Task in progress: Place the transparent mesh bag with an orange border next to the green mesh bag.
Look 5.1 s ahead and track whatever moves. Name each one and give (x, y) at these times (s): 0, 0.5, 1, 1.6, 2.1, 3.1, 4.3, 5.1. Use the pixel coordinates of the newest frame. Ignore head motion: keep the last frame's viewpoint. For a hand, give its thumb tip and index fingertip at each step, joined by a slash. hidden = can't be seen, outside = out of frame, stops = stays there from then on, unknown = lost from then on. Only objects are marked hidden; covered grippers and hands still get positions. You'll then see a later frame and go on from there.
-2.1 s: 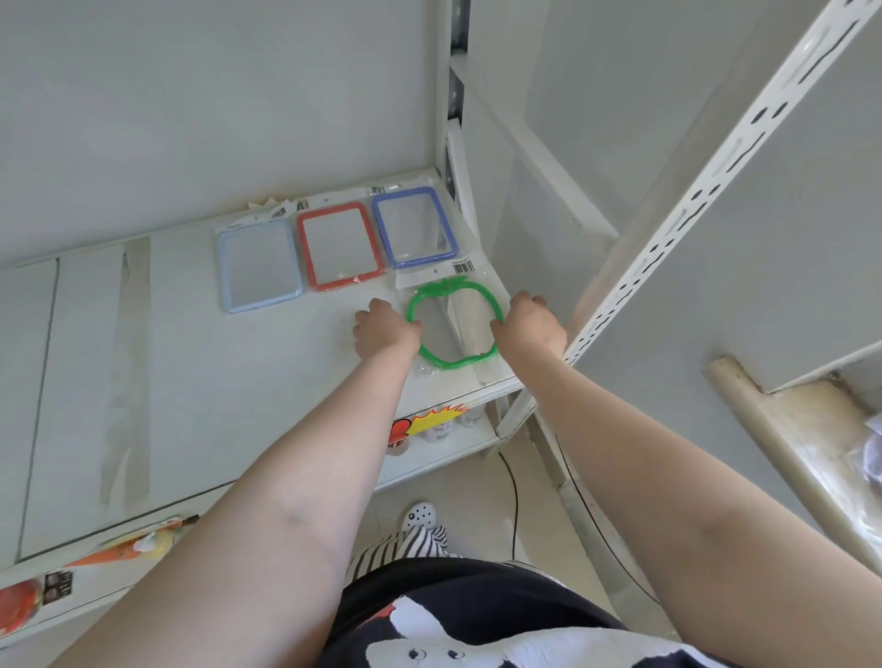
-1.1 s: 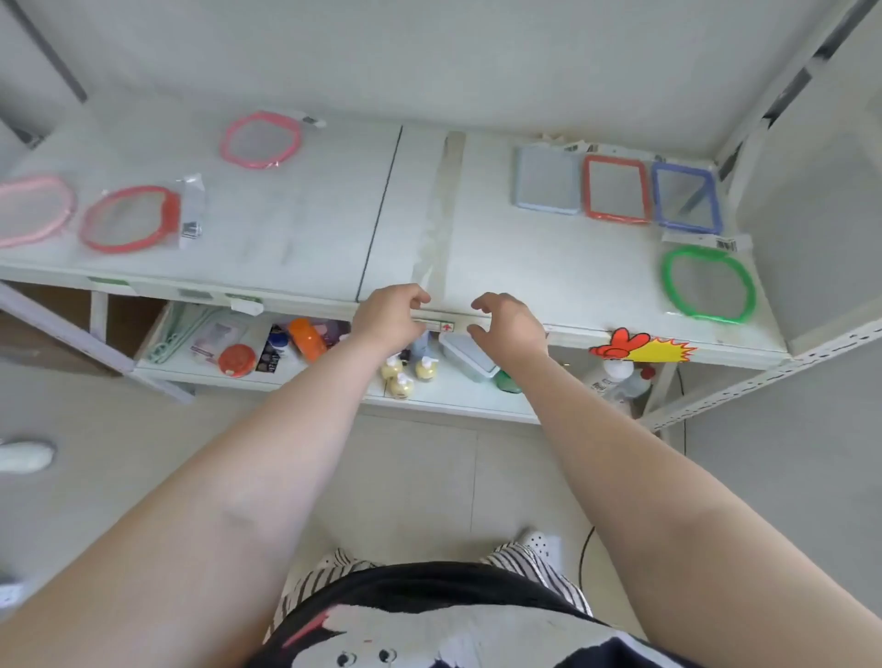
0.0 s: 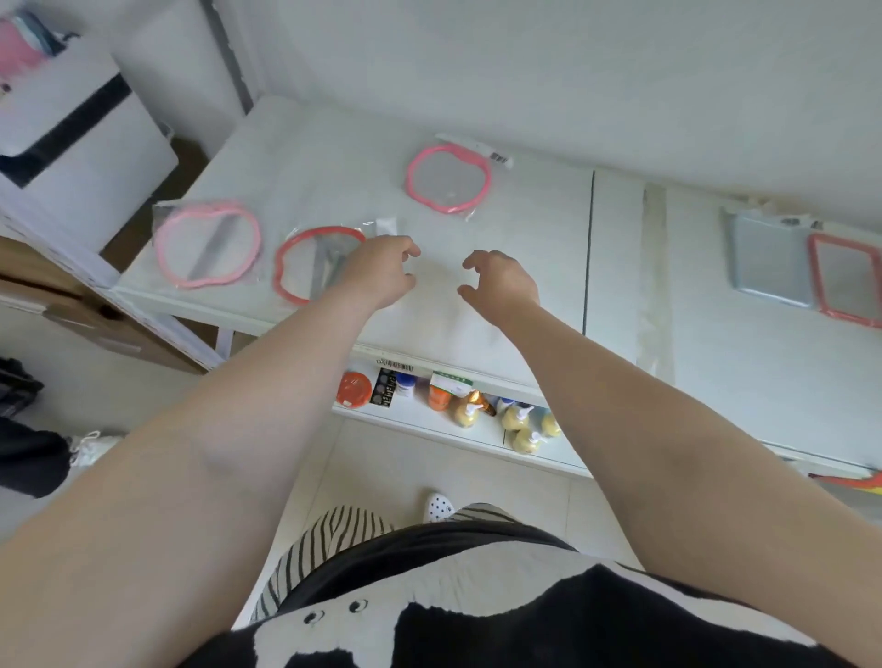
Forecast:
orange-rimmed apple-shaped item in clear wrap: (317, 264) (356, 282) (354, 279) (377, 294) (375, 339) (565, 660) (856, 552) outside
left hand: (407, 274)/(414, 249) (340, 248)/(357, 232) (299, 253)/(305, 229) (319, 266)/(316, 262) (310, 309)/(322, 307) (515, 608)/(525, 588) (813, 511)/(815, 502) (846, 416)/(841, 404)
right hand: (466, 281)/(467, 259) (414, 274)/(428, 257) (361, 305)/(377, 323) (372, 312)/(382, 302) (339, 386)/(362, 395) outside outside outside

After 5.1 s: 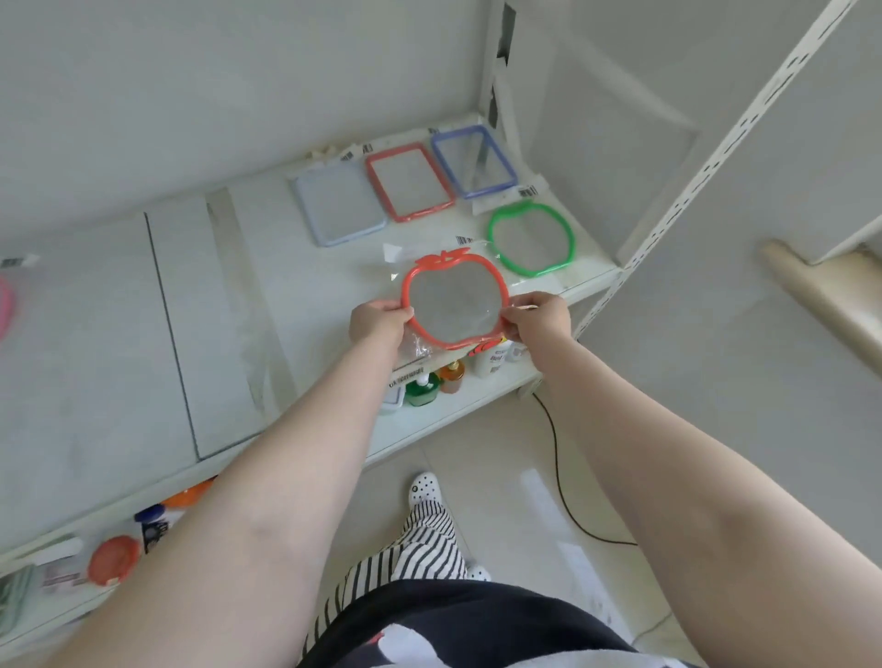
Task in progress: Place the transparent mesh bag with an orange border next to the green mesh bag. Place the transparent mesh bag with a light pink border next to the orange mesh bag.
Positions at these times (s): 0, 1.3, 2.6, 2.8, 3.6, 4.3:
orange-rimmed apple-shaped item in clear wrap: (455, 299) (458, 268) stops
left hand: (412, 314)/(407, 305) (453, 273)/(414, 237) (437, 278)/(431, 254) (401, 309)/(403, 283) (124, 518)/(138, 470) outside
right hand: (506, 316)/(509, 309) (507, 252)/(520, 238) (479, 273)/(476, 251) (455, 296)/(443, 277) (212, 472)/(204, 445) outside

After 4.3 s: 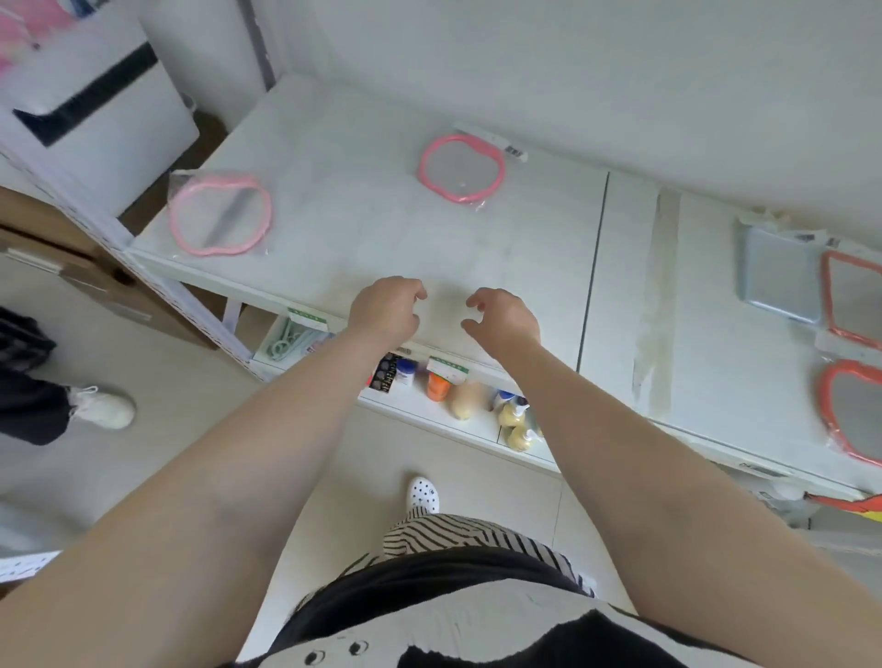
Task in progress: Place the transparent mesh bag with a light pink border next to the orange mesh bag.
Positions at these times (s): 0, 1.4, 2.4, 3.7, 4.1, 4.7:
light pink-rimmed apple-shaped item in clear wrap: (220, 215) (220, 212) (236, 229) (552, 566) (683, 532) (774, 433)
left hand: (407, 308)/(422, 287) (207, 206)/(211, 177) (202, 220)/(213, 213) (558, 508)/(550, 487) (724, 495)/(673, 456) (791, 380)/(732, 362)
right hand: (469, 317)/(469, 300) (282, 231)/(300, 219) (235, 267)/(269, 264) (550, 664)/(601, 648) (709, 614)/(735, 622) (824, 494)/(833, 493)

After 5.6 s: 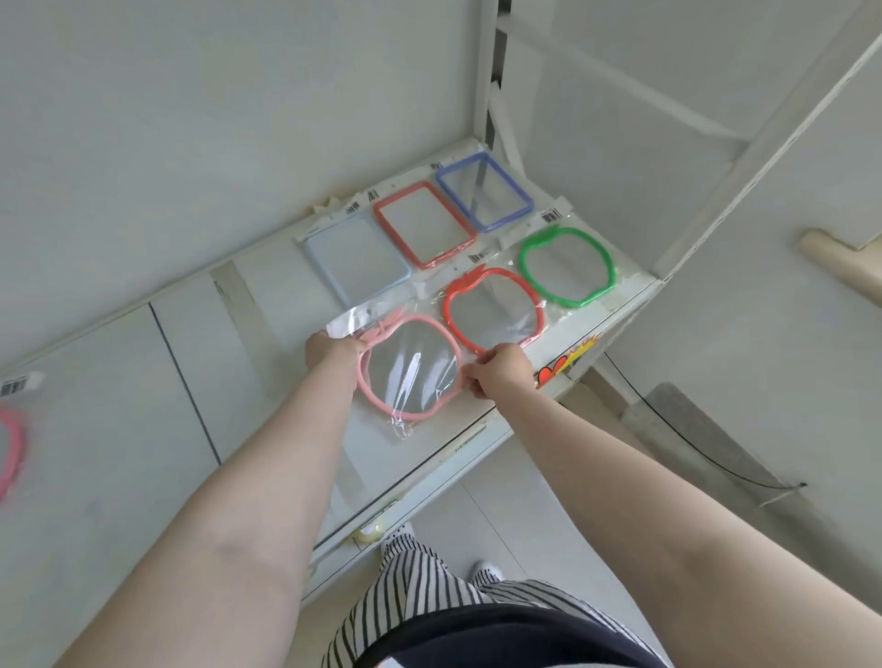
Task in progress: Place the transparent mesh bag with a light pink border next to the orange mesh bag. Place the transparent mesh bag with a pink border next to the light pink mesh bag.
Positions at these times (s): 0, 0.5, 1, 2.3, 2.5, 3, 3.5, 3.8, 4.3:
left hand: (372, 345)/(348, 340) (364, 345)/(332, 332) (456, 372)/(399, 319) (410, 370)/(406, 343) (374, 417)/(373, 385) (200, 597)/(202, 551) outside outside outside
right hand: (470, 378)/(477, 371) (468, 368)/(491, 365) (469, 358)/(487, 323) (475, 367)/(476, 341) (432, 402)/(427, 373) (286, 531)/(284, 497) outside outside outside

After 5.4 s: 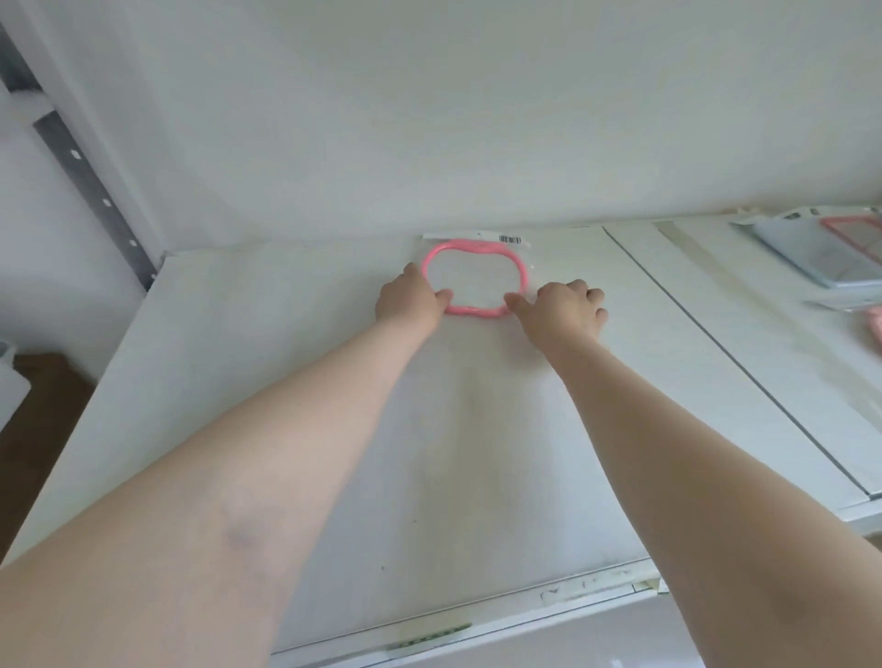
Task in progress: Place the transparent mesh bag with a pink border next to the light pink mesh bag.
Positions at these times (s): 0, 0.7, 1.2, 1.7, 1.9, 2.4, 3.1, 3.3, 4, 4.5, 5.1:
bright pink-rimmed apple-shaped item in clear wrap: (474, 278) (488, 252) (578, 393) outside outside outside outside outside (860, 365) (837, 376) (818, 372)
left hand: (444, 289)/(414, 282) (456, 280)/(433, 252) (503, 408)/(487, 362) outside/(667, 632) outside outside outside outside/(878, 369) (820, 331)/(794, 331) (790, 346)/(776, 343) outside/(853, 335)
right hand: (514, 289)/(539, 303) (549, 288)/(549, 302) (693, 487)/(683, 466) outside outside outside outside outside outside outside outside

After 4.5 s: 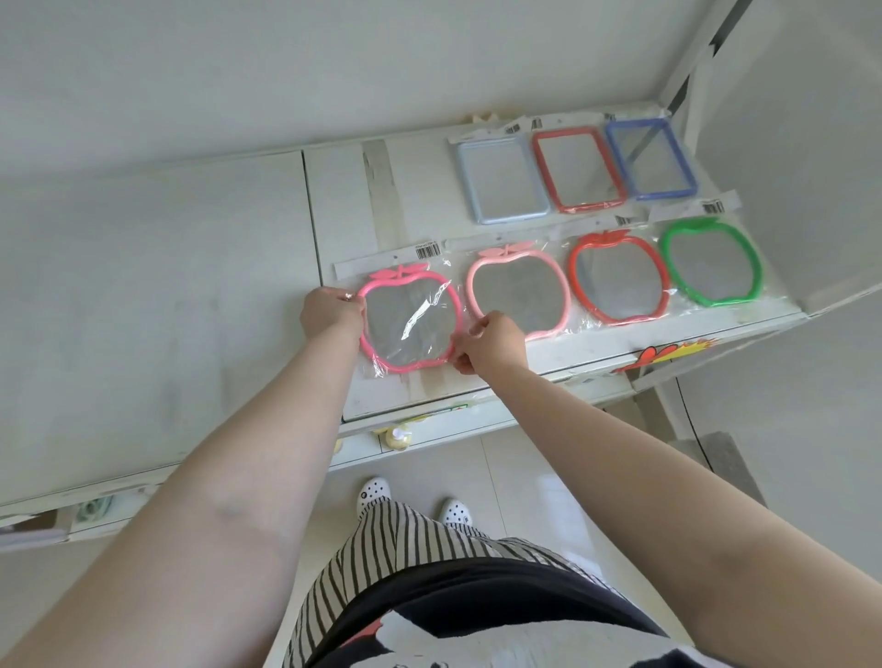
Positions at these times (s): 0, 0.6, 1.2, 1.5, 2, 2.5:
left hand: (360, 298)/(358, 294) (461, 327)/(431, 283) (488, 300)/(468, 260) (586, 299)/(566, 252) (610, 297)/(583, 247) (595, 241)/(571, 211)
right hand: (461, 336)/(474, 336) (505, 323)/(519, 290) (534, 301)/(548, 272) (634, 283)/(654, 258) (660, 288)/(677, 248) (661, 229)/(670, 196)

